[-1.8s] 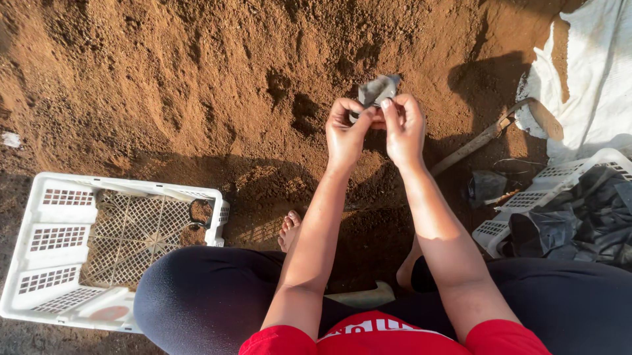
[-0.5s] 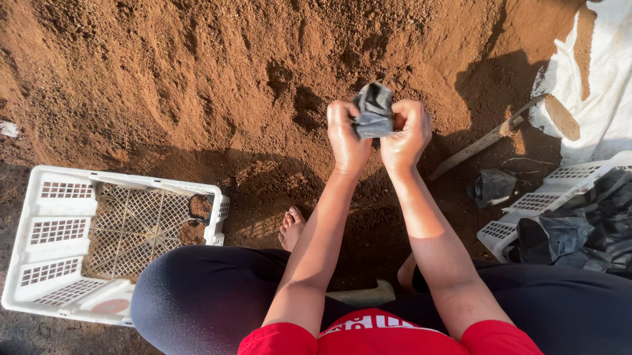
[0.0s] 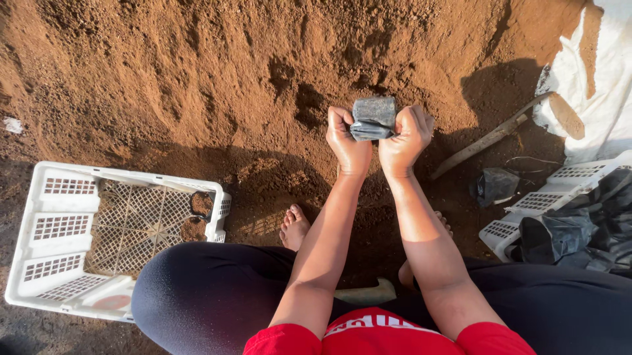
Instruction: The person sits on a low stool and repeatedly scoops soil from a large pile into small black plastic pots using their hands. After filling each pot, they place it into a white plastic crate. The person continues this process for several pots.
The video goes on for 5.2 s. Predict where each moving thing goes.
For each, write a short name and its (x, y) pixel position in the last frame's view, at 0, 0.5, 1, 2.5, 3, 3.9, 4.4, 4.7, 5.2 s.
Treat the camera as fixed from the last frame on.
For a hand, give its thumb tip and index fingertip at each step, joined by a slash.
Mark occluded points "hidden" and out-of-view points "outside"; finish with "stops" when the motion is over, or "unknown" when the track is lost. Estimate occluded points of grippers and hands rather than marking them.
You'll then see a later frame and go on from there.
small black plastic bag pot: (373, 117) (377, 104) (372, 108) (369, 156) (371, 131) (383, 140) (376, 147) (367, 153) (363, 151)
left hand: (361, 120)/(350, 123) (368, 109)/(343, 95) (355, 115)/(347, 124) (352, 136)/(355, 130) (357, 122)/(364, 115) (371, 148)/(381, 126) (363, 148)/(375, 128) (359, 150)/(363, 127) (357, 142)/(363, 125)
right hand: (391, 114)/(400, 128) (379, 117)/(396, 101) (376, 106)/(398, 112) (413, 105)/(415, 116) (427, 70)/(410, 81) (377, 116)/(396, 109) (411, 83)/(391, 85) (380, 102)/(377, 115) (367, 158)/(373, 161)

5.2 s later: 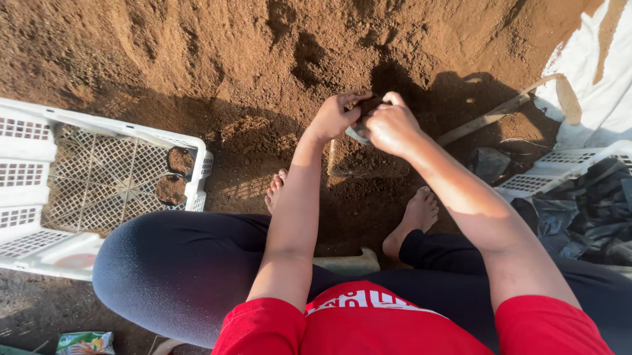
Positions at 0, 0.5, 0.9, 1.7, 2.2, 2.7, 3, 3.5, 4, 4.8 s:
small black plastic bag pot: (361, 122) (383, 92) (386, 86) (393, 69) (395, 69) (425, 76) (406, 114) (369, 129) (379, 137) (369, 125)
left hand: (356, 111)/(364, 93) (322, 77)/(359, 68) (324, 65)/(381, 75) (318, 64)/(366, 53) (325, 63)/(397, 73) (397, 112)/(409, 108) (373, 126)/(362, 144) (335, 62)/(327, 42) (376, 71)/(379, 62) (358, 118)/(354, 112)
right hand: (365, 130)/(372, 134) (381, 90)/(377, 83) (390, 100)/(395, 79) (395, 70)/(390, 54) (401, 90)/(411, 76) (427, 79)/(427, 71) (412, 120)/(413, 109) (367, 139)/(377, 128) (394, 66)/(388, 66) (415, 54)/(403, 72)

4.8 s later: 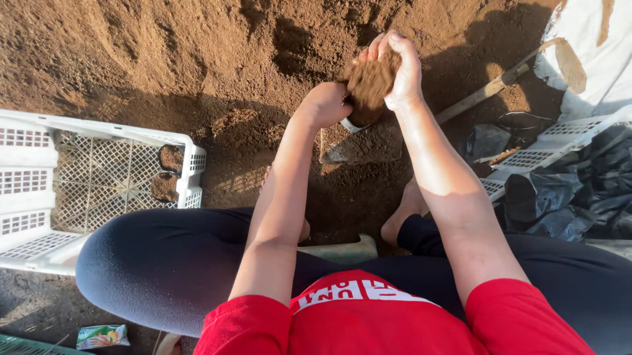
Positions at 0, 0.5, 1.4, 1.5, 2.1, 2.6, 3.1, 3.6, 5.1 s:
small black plastic bag pot: (358, 114) (357, 111) (354, 114) (355, 111) (360, 111) (356, 109) (362, 102) (356, 108) (353, 111)
left hand: (345, 109)/(341, 103) (344, 112)/(350, 103) (343, 112)/(358, 91) (344, 113)/(357, 97) (347, 119)/(359, 92) (342, 111)/(343, 79) (349, 94)/(349, 93) (337, 98)/(333, 114) (306, 93)/(311, 79)
right hand: (394, 39)/(384, 59) (388, 131)/(376, 110) (371, 136)/(382, 124) (372, 129)/(371, 109) (382, 134)/(369, 116) (371, 106)/(378, 109) (379, 96)/(388, 107) (374, 104)/(381, 114) (372, 69)/(367, 64)

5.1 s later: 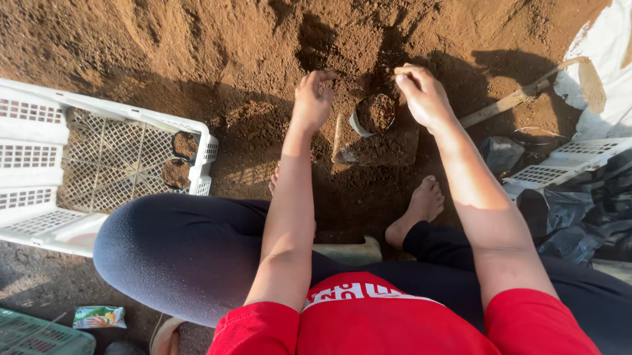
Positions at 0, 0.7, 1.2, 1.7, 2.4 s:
small black plastic bag pot: (373, 115) (362, 122) (367, 109) (151, 81) (157, 213)
left hand: (328, 93)/(334, 79) (353, 98)/(350, 97) (355, 98)/(349, 102) (147, 78)/(145, 80) (154, 225)/(160, 222)
right hand: (398, 75)/(393, 69) (354, 101)/(361, 70) (385, 97)/(390, 99) (176, 62)/(192, 71) (164, 195)/(170, 191)

